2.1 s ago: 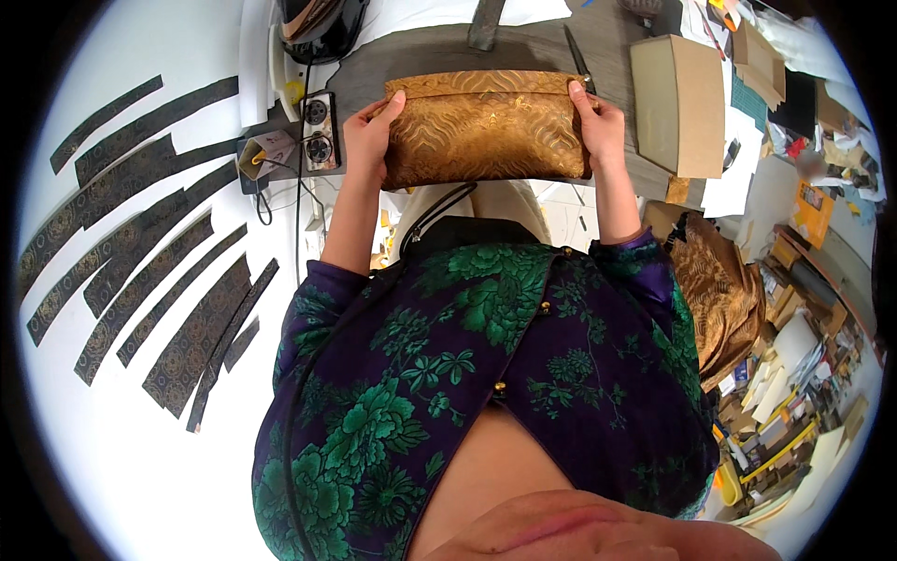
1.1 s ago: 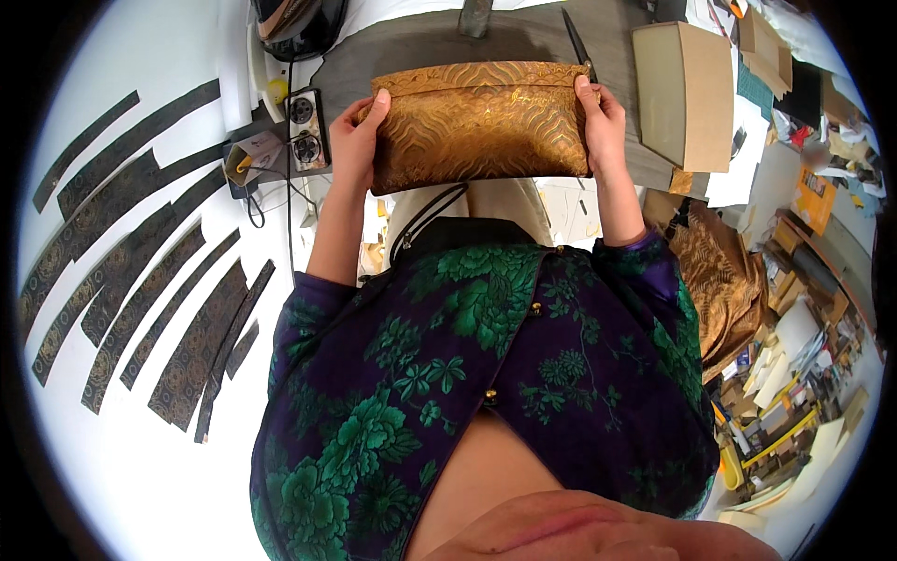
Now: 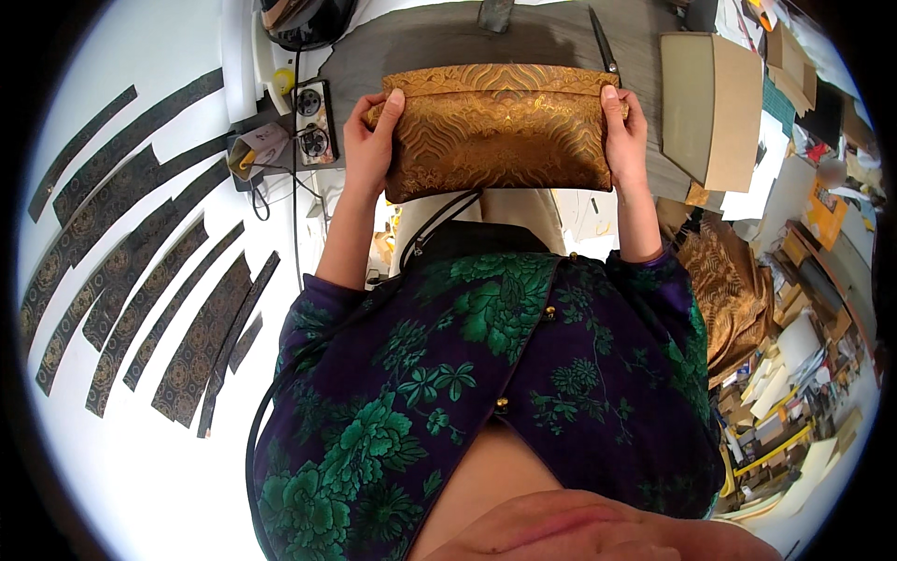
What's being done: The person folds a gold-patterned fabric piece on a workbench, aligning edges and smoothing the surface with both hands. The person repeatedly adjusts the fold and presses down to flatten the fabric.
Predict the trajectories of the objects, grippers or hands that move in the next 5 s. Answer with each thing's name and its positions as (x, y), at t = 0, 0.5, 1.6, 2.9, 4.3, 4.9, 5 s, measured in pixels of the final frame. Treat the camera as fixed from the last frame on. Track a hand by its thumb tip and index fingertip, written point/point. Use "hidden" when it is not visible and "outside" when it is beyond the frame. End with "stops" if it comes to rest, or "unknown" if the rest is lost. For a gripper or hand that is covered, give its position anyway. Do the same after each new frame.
gold patterned fabric piece: (500, 129) (500, 124) (499, 116) (498, 123) (480, 129) stops
left hand: (397, 94)/(398, 99) (402, 89)/(366, 66) (483, 165)/(488, 89) (427, 160)/(391, 100) (442, 201)/(431, 178) stops
right hand: (604, 89)/(599, 100) (597, 82)/(596, 90) (590, 77)/(591, 85) (524, 178)/(497, 91) (528, 192)/(497, 99) stops

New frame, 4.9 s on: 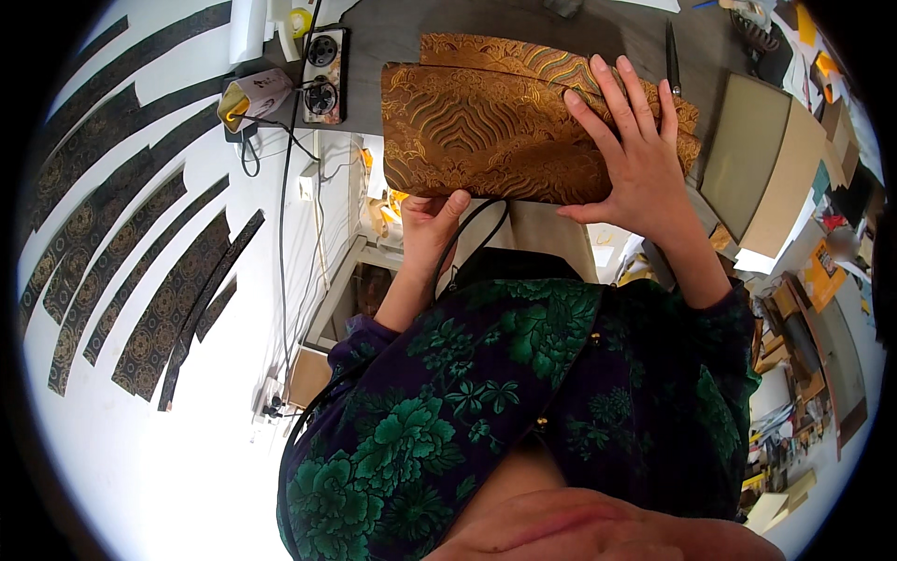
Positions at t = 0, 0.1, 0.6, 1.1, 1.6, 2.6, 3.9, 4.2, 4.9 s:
gold patterned fabric piece: (527, 122) (527, 122) (526, 123) (527, 121) (542, 124) (550, 124) stops
left hand: (464, 195)/(458, 166) (465, 196)/(458, 167) (464, 195)/(458, 167) (383, 200)/(336, 177) (518, 107)/(533, 44) (521, 199)/(567, 88) (530, 201)/(560, 82) stops

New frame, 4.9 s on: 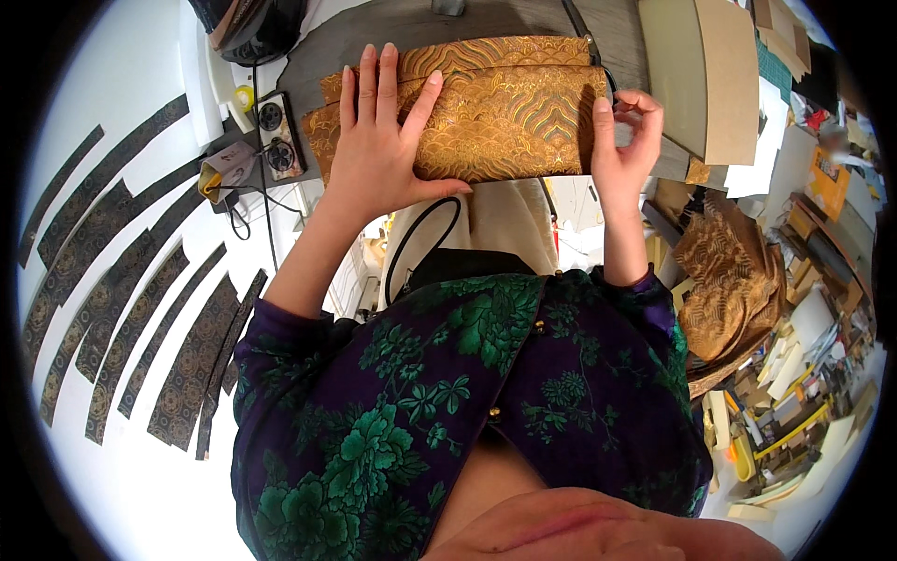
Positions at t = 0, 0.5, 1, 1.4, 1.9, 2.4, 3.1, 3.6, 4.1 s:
right hand: (598, 99)/(607, 96) (466, 137)/(460, 95) (506, 81)/(502, 51) (588, 61)/(599, 47) (589, 62)/(601, 64) (517, 55)/(523, 29) (498, 49)/(496, 33) (498, 46)/(497, 24) (480, 60)/(486, 22)

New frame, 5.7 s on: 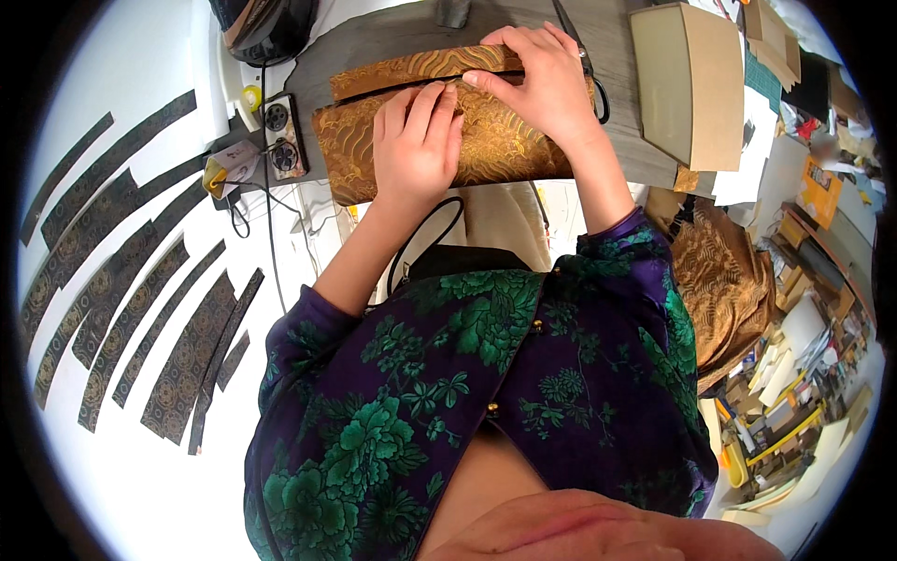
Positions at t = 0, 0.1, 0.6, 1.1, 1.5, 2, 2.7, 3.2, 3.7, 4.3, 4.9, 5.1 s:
left hand: (454, 118)/(455, 90) (455, 120)/(453, 91) (457, 117)/(440, 70) (460, 120)/(437, 73) (458, 127)/(443, 75) (463, 137)/(454, 88) (475, 156)/(454, 88) (472, 192)/(465, 91) (467, 195)/(465, 93) (466, 194)/(466, 89) (462, 188)/(470, 91) (459, 185)/(470, 92)
right hand: (468, 77)/(490, 43) (467, 78)/(492, 48) (484, 77)/(509, 44) (505, 74)/(531, 44) (506, 74)/(531, 47) (473, 174)/(480, 118) (479, 188)/(475, 125) (485, 187)/(475, 125) unknown

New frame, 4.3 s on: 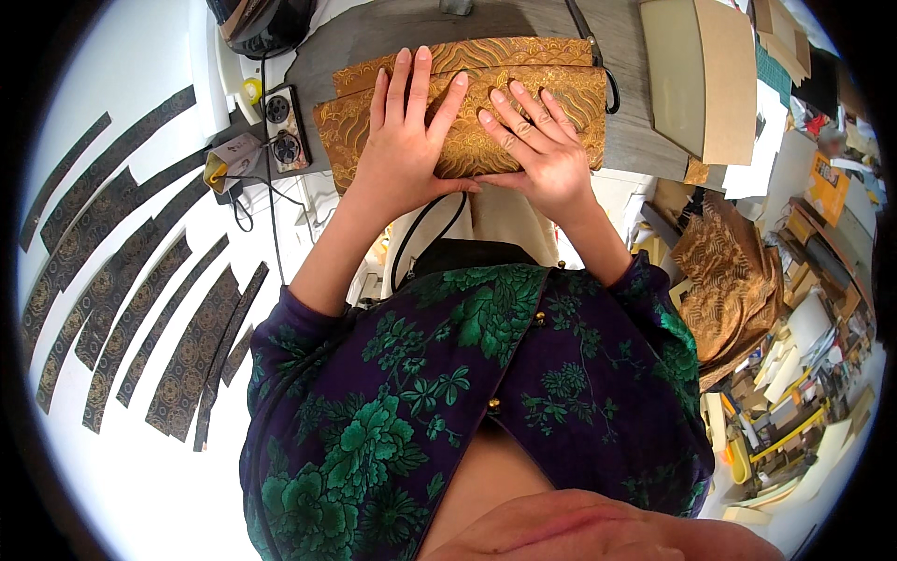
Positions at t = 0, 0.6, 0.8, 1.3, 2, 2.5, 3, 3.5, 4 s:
left hand: (473, 185)/(472, 77) (469, 179)/(476, 79) (465, 176)/(475, 80) (465, 178)/(473, 79) (467, 173)/(472, 79) (470, 174)/(454, 75) (336, 101)/(337, 110) (355, 148)/(352, 149) (388, 187)/(382, 172)
right hand: (489, 177)/(480, 115) (492, 179)/(483, 118) (506, 174)/(514, 117) (518, 177)/(531, 120) (474, 173)/(467, 51) unknown

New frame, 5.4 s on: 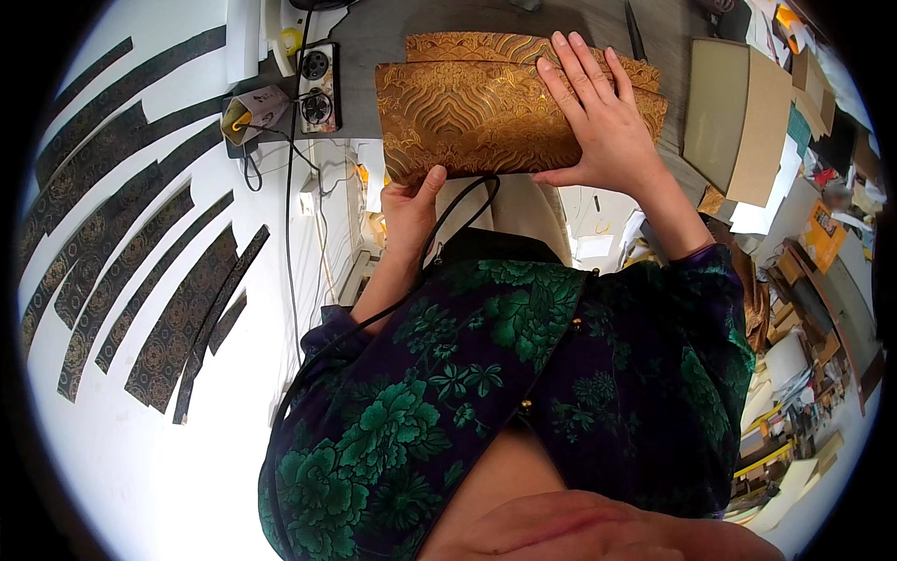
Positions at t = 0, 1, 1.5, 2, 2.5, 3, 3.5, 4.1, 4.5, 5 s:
left hand: (439, 171)/(432, 148) (509, 96)/(504, 32) (500, 169)/(507, 92) (487, 173)/(522, 117) (497, 124)/(524, 79) (512, 163)/(528, 78) (501, 166)/(530, 83) (486, 165)/(517, 78) stops

